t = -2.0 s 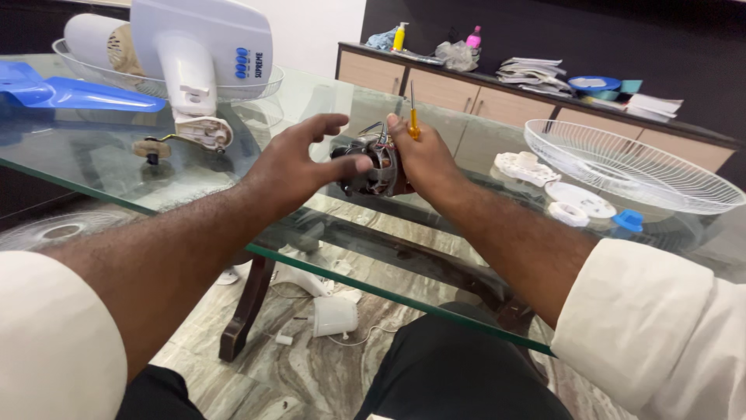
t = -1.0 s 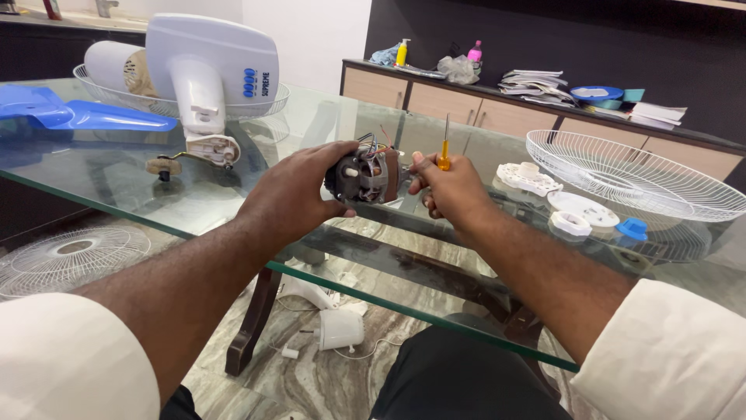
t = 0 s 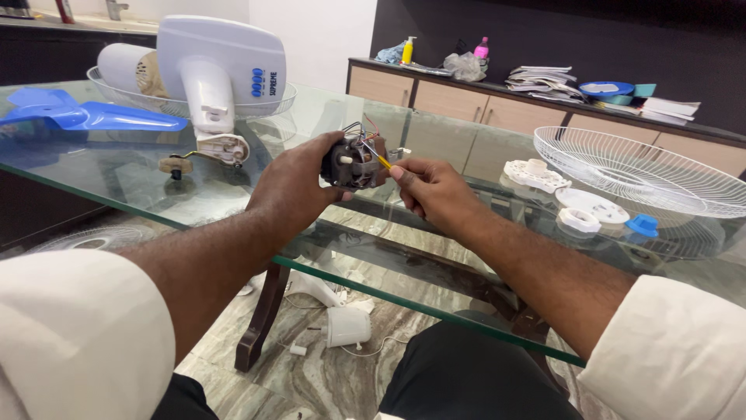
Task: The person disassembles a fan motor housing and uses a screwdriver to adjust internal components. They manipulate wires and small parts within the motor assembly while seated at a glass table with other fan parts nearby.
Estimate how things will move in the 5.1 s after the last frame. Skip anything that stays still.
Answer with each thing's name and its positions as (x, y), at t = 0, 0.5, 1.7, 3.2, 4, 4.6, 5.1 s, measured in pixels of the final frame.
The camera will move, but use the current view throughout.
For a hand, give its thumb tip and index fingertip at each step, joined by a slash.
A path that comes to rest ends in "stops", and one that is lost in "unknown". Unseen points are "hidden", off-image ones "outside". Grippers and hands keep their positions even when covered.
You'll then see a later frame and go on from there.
left hand: (352, 199)/(341, 134) (351, 201)/(339, 136) (349, 198)/(339, 133) (343, 198)/(341, 140) (343, 197)/(338, 139) (343, 197)/(337, 141) (344, 198)/(336, 150)
right hand: (394, 171)/(383, 179) (394, 169)/(394, 161) (397, 173)/(390, 162) (392, 161)/(388, 157) (392, 157)/(386, 154) (392, 156)/(384, 152) (391, 150)/(390, 166)

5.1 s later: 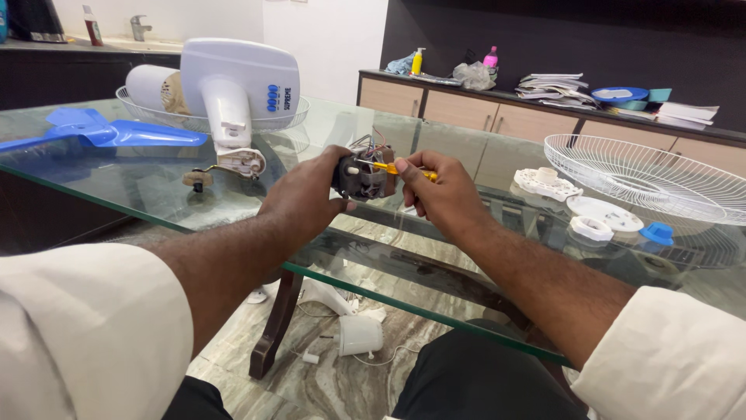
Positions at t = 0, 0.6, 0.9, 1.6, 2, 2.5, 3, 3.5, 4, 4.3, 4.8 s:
right hand: (399, 161)/(398, 176) (403, 153)/(399, 186) (399, 157)/(398, 185) (401, 160)/(404, 191) (400, 164)/(405, 188) (403, 160)/(407, 189) (400, 164)/(409, 187) (402, 157)/(413, 179) (390, 171)/(408, 173) (397, 163)/(406, 184) (399, 160)/(408, 178)

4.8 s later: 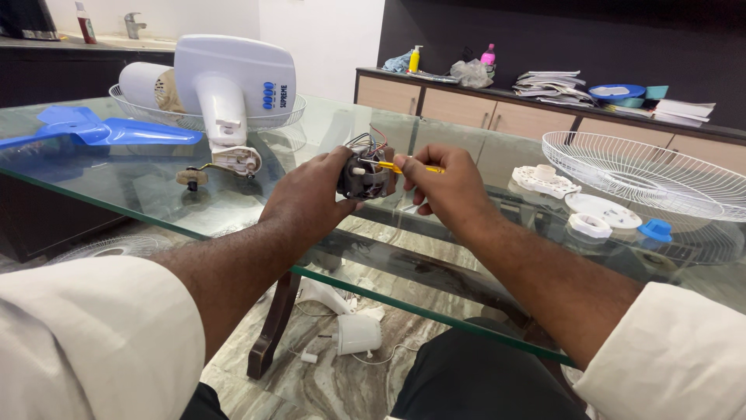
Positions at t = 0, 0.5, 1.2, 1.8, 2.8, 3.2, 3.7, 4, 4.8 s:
right hand: (397, 157)/(407, 176) (393, 163)/(404, 173) (394, 163)/(403, 162) (398, 160)/(408, 168) (404, 144)/(406, 177) (395, 167)/(403, 161) (402, 154)/(404, 170) (394, 162)/(399, 162) (397, 162)/(403, 167)

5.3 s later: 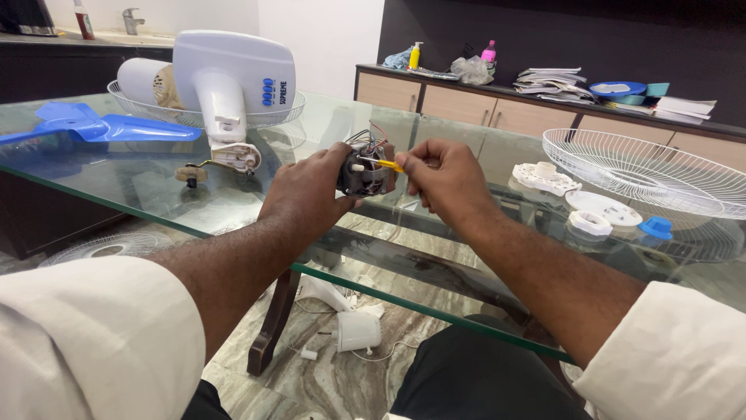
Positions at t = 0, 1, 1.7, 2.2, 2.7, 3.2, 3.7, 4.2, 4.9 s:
right hand: (401, 159)/(406, 169) (398, 147)/(406, 166) (390, 162)/(399, 152) (394, 166)/(403, 159) (389, 167)/(396, 156) (402, 147)/(401, 175) (393, 160)/(396, 169) (393, 170)/(399, 171) (391, 172)/(398, 166)

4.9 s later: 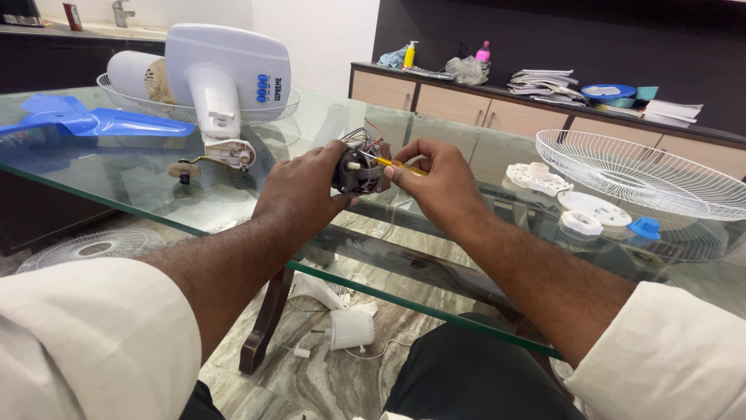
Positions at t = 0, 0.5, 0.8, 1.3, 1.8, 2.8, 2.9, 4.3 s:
yellow-handled screwdriver: (390, 165) (392, 154) (389, 151) (377, 135) (378, 144) (389, 141) (400, 137) (470, 154)
right hand: (389, 171)/(396, 165) (396, 155)/(393, 152) (392, 164)/(388, 157) (360, 147)/(368, 147) (363, 158)/(365, 157) (377, 157)/(378, 153) (387, 153)/(391, 148) (463, 163)/(470, 156)

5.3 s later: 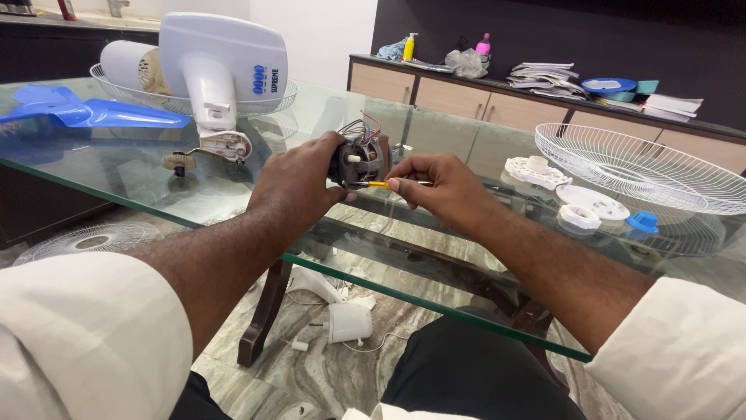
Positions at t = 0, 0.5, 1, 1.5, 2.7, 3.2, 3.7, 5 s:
left hand: (350, 200)/(335, 151) (352, 201)/(343, 134) (355, 203)/(343, 127) (355, 204)/(342, 131) (353, 203)/(337, 138) stops
right hand: (391, 186)/(389, 186) (391, 186)/(391, 187) (391, 186)/(392, 187) (388, 184)/(389, 187) (379, 184)/(394, 190) (386, 183)/(392, 187) (384, 180)/(397, 204) (387, 173)/(399, 199)

